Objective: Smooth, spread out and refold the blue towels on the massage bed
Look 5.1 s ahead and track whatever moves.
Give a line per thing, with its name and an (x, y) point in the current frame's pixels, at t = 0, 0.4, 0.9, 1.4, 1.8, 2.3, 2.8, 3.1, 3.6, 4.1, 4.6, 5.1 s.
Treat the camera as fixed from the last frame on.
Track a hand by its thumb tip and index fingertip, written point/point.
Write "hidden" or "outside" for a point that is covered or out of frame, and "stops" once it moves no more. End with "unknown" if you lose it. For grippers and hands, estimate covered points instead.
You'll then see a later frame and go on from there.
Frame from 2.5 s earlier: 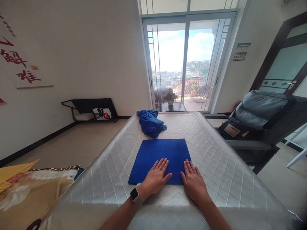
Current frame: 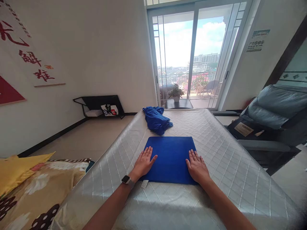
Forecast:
left hand: (157, 157)/(153, 148) (156, 157)/(151, 148) (155, 156)/(150, 149) (182, 153)/(178, 145) (176, 148)/(172, 141) (157, 145)/(152, 140) (157, 145)/(152, 140) (155, 145)/(149, 139) (188, 144)/(185, 139) (160, 142)/(156, 137) stops
right hand: (187, 160)/(189, 152) (188, 155)/(189, 149) (185, 149)/(188, 142) (185, 149)/(189, 142) (185, 149)/(188, 142) (185, 149)/(188, 142) (184, 142)/(188, 137) stops

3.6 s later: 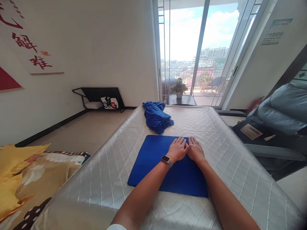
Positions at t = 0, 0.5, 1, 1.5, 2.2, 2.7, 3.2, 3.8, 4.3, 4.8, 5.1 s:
left hand: (190, 146)/(186, 140) (158, 141)/(154, 135) (157, 141)/(152, 135) (157, 141)/(153, 135) (179, 151)/(176, 142) (171, 152)/(168, 143) (157, 148)/(152, 140) unknown

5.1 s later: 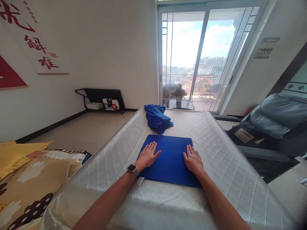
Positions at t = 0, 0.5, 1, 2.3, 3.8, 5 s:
left hand: (161, 152)/(157, 144) (155, 151)/(150, 144) (155, 152)/(150, 144) (152, 169)/(148, 156) (150, 175)/(147, 160) (149, 175)/(148, 166)

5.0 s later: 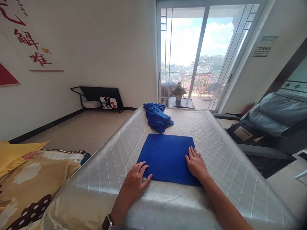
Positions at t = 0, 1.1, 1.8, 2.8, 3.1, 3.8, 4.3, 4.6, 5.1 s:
left hand: (151, 175)/(149, 166) (173, 163)/(172, 152) (152, 164)/(149, 151) (189, 153)/(185, 144) (175, 148)/(171, 140) (158, 143)/(152, 137) (158, 143)/(152, 137) (154, 143)/(148, 137) (189, 145)/(186, 139)
right hand: (186, 156)/(189, 148) (187, 156)/(189, 148) (187, 153)/(189, 147) (185, 148)/(188, 142) (185, 148)/(188, 141) (185, 148)/(188, 142) (185, 142)/(188, 137) stops

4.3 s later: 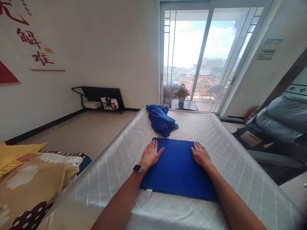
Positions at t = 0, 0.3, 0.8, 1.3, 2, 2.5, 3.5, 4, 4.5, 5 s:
left hand: (163, 148)/(156, 141) (159, 148)/(152, 141) (198, 151)/(193, 145) (169, 144)/(164, 138) unknown
right hand: (192, 148)/(195, 142) (192, 148)/(194, 142) (192, 149)/(194, 142) (192, 148)/(195, 142) (191, 150)/(194, 144) (191, 150)/(194, 144) (192, 150)/(194, 144) (191, 150)/(194, 144) (193, 154)/(196, 148) (193, 155)/(196, 148)

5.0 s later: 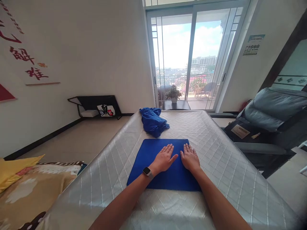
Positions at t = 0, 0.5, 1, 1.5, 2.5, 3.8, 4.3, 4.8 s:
left hand: (176, 156)/(174, 147) (162, 154)/(159, 146) (150, 154)/(146, 147) (152, 153)/(146, 146) (150, 166)/(145, 155) (185, 179)/(184, 164) (151, 178)/(146, 163) (151, 177)/(147, 163)
right hand: (181, 152)/(185, 145) (182, 152)/(185, 145) (183, 152)/(185, 145) (181, 162)/(185, 153) (183, 162)/(185, 153) (184, 181)/(186, 168) (184, 181)/(187, 167) (182, 168)/(184, 158)

